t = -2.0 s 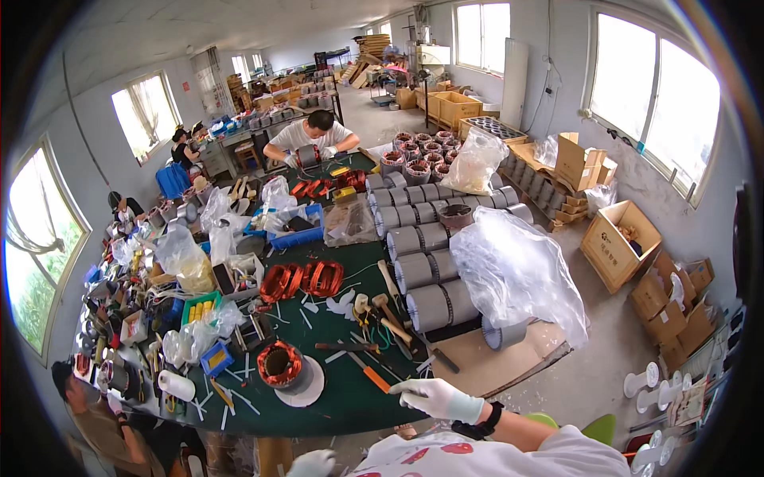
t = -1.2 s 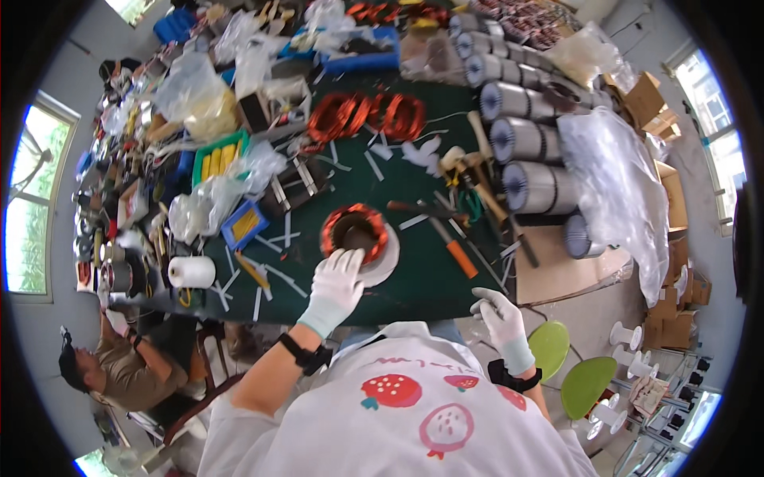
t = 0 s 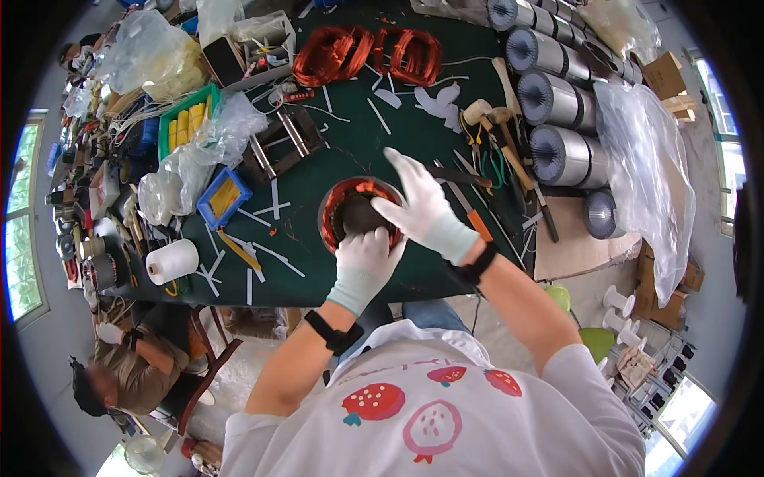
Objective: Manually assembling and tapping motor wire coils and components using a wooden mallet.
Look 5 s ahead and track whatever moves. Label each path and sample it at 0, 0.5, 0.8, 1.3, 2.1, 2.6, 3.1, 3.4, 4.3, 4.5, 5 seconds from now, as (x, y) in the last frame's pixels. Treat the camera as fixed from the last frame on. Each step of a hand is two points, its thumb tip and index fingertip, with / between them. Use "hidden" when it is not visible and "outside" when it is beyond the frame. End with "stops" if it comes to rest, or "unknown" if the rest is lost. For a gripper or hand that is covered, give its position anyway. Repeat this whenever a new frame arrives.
motor stator with copper windings: (361, 216) (371, 218) (350, 225) (350, 222) (354, 220) (352, 225) (353, 218) (353, 222) (375, 236) (375, 236) (371, 219)
left hand: (401, 243)/(381, 245) (397, 258)/(381, 252) (370, 262)/(358, 250) (394, 259)/(381, 253) (387, 259)/(373, 246) (359, 201)/(352, 184) (363, 204)/(359, 182) (360, 205)/(359, 183) (229, 151)/(177, 136) (295, 179)/(282, 159) (381, 237)/(366, 216)
right hand: (379, 199)/(393, 152) (402, 212)/(399, 187) (368, 210)/(367, 186) (368, 207)/(369, 189) (382, 207)/(387, 183) (366, 197)/(364, 183) (374, 203)/(367, 186) (377, 205)/(370, 185) (507, 256)/(515, 234) (525, 215)/(537, 188) (520, 179)/(521, 164)

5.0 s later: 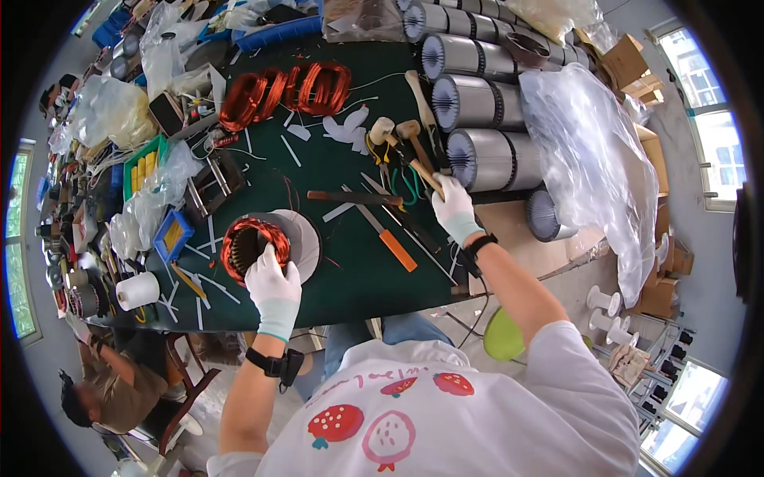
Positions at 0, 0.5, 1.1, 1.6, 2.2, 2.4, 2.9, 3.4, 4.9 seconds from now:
mallet with black-taped handle: (408, 157) (384, 169) (384, 169) (379, 168) (293, 159) (268, 196) (305, 188) (351, 135) (356, 260)
flat pale tapping stick: (421, 104) (421, 104) (408, 142) (396, 150) stops
left hand: (286, 264)/(270, 245) (288, 270)/(277, 250) (280, 283)/(277, 264) (281, 278)/(270, 259) (300, 255)/(285, 259) (301, 262)/(285, 262) (302, 261)/(288, 258) (301, 264)/(286, 262) (294, 272)/(239, 261)
right hand: (437, 191)/(437, 174) (430, 145)/(440, 130) (433, 165)/(430, 171) (373, 174)/(388, 156) (297, 211)/(278, 169) (292, 201)/(259, 193) (321, 203)/(302, 183) (329, 193)/(313, 168) (320, 288)/(297, 272)

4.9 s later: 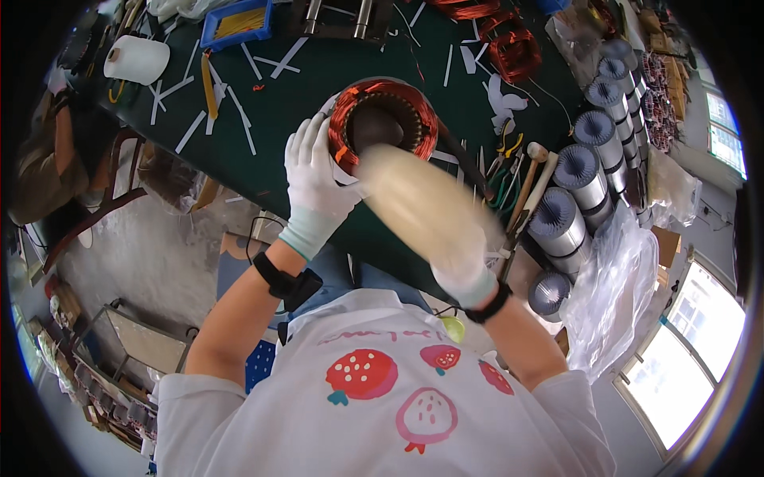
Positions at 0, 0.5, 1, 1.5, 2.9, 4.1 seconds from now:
motor stator with copper windings: (382, 125) (381, 131) (377, 133) (383, 128) (370, 125) (363, 133)
mallet with black-taped handle: (436, 221) (361, 106) (394, 103) (378, 199) (460, 215) (460, 215)
mallet with long plain wooden handle: (526, 185) (526, 185) (526, 185) (526, 185) (524, 178) (390, 192)
left hand: (367, 178)/(326, 119) (372, 185)/(328, 130) (370, 184)/(330, 122) (380, 185)/(351, 118) (353, 173)/(321, 107) (360, 181)/(311, 108)
right hand: (414, 232)/(402, 196) (404, 171)/(383, 138) (435, 152)/(416, 117) (412, 238)/(394, 208) (516, 192)/(525, 191) (511, 218)/(509, 197)

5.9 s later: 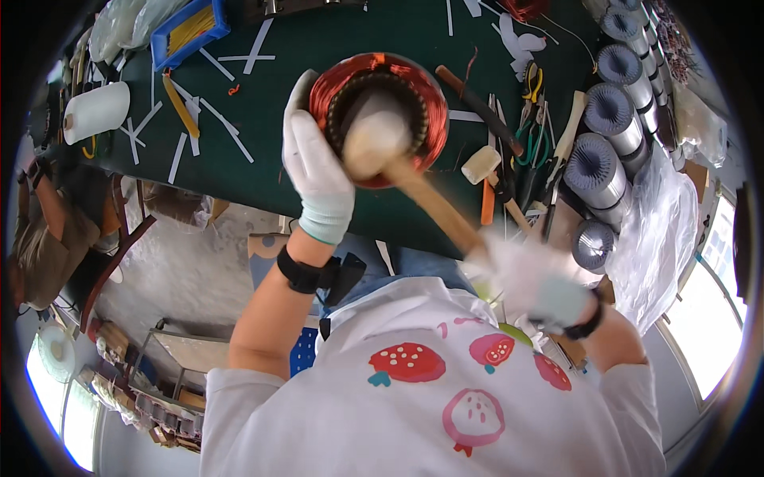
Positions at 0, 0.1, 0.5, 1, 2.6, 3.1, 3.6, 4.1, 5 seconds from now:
motor stator with copper windings: (377, 119) (360, 133) (363, 134) (363, 126) (363, 115) stops
mallet with long plain wooden handle: (424, 191) (444, 131) (446, 122) (710, 104) (416, 193) (467, 213) (459, 241) (304, 226) (244, 189)
left hand: (286, 122)/(301, 85) (281, 135)/(296, 99) (289, 153)/(289, 114) (283, 153)/(286, 113) (284, 117)/(290, 83) (275, 241)/(276, 222) (242, 173)/(246, 149) (166, 165)/(172, 152) (198, 219)/(201, 212)
right hand: (568, 191)/(574, 173) (567, 180)/(561, 173) (571, 181)/(565, 153) (640, 159)/(612, 147) (447, 261)/(456, 253) (486, 253)/(491, 241) (479, 272)/(482, 232) (350, 269)/(344, 227) (250, 218)/(259, 206)

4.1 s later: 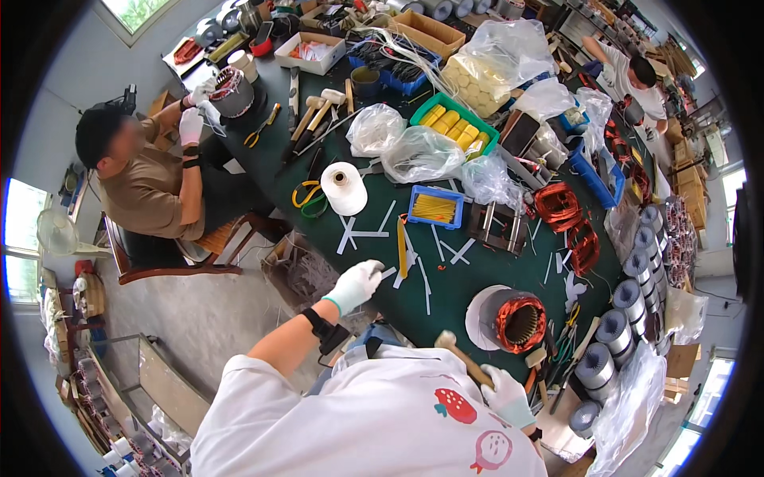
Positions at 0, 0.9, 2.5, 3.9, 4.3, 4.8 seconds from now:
mallet with long plain wooden handle: (466, 360) (435, 326) (422, 331) (467, 346) (603, 401) (527, 408)
beige stepped cylindrical forming plug: hidden (242, 62) (242, 62) (313, 336) (512, 337) (522, 316)
left hand: (379, 273)/(381, 266) (350, 316)/(348, 311) (224, 361)/(225, 358) (343, 383)/(310, 317) (530, 373)/(553, 342) (522, 331)/(538, 299)
right hand: (485, 387)/(487, 367) (433, 343)/(437, 339) (403, 363)/(414, 356) (485, 378)/(479, 361) (568, 419)/(562, 414) (503, 441)/(502, 437)

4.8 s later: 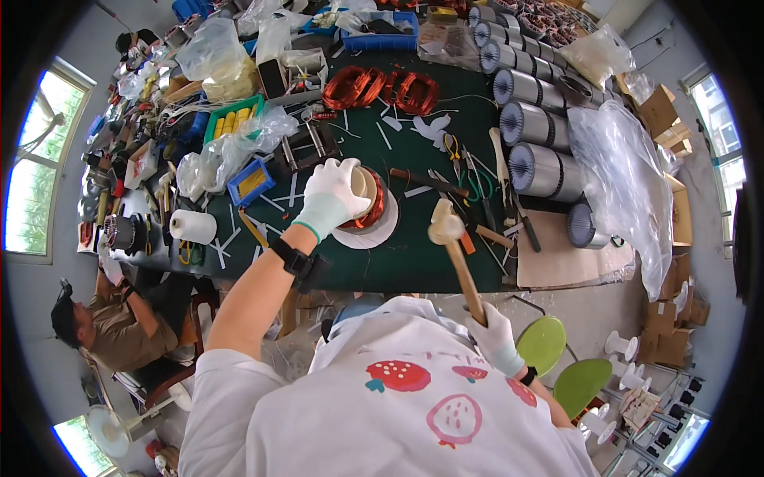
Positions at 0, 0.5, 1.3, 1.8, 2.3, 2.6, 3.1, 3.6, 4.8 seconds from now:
motor stator with copper windings: (366, 205) (366, 205) (366, 205) (366, 205) (366, 205) (366, 205) (366, 205) (366, 205) (360, 190)
mallet with black-taped handle: (473, 227) (473, 227) (465, 225) (509, 83) (408, 175) (456, 207) (450, 219) stops
mallet with long plain wooden handle: (461, 265) (469, 217) (473, 161) stops
beige stepped cylindrical forming plug: (356, 191) (355, 189) (347, 197) (353, 191) (348, 186) (351, 188) (338, 207) (339, 212) (348, 209)
flat pale tapping stick: (499, 157) (499, 157) (499, 157) (499, 157) (499, 157) (499, 157) (497, 154) (490, 167) (383, 162)
left hand: (362, 201)/(351, 165) (373, 205)/(347, 170) (365, 214)/(334, 175) (372, 212)/(346, 170) (374, 207)/(349, 170) (369, 210)/(346, 173) (355, 222)/(333, 179) (361, 224)/(339, 177) (364, 204)/(375, 183)
right hand: (466, 316)/(468, 313) (465, 247)/(464, 253) (484, 237)/(485, 228) (425, 151)/(418, 149) (433, 185)/(441, 180) (461, 232)/(470, 222) (493, 185)/(503, 173) (497, 189)/(502, 183) (411, 205)/(400, 175)

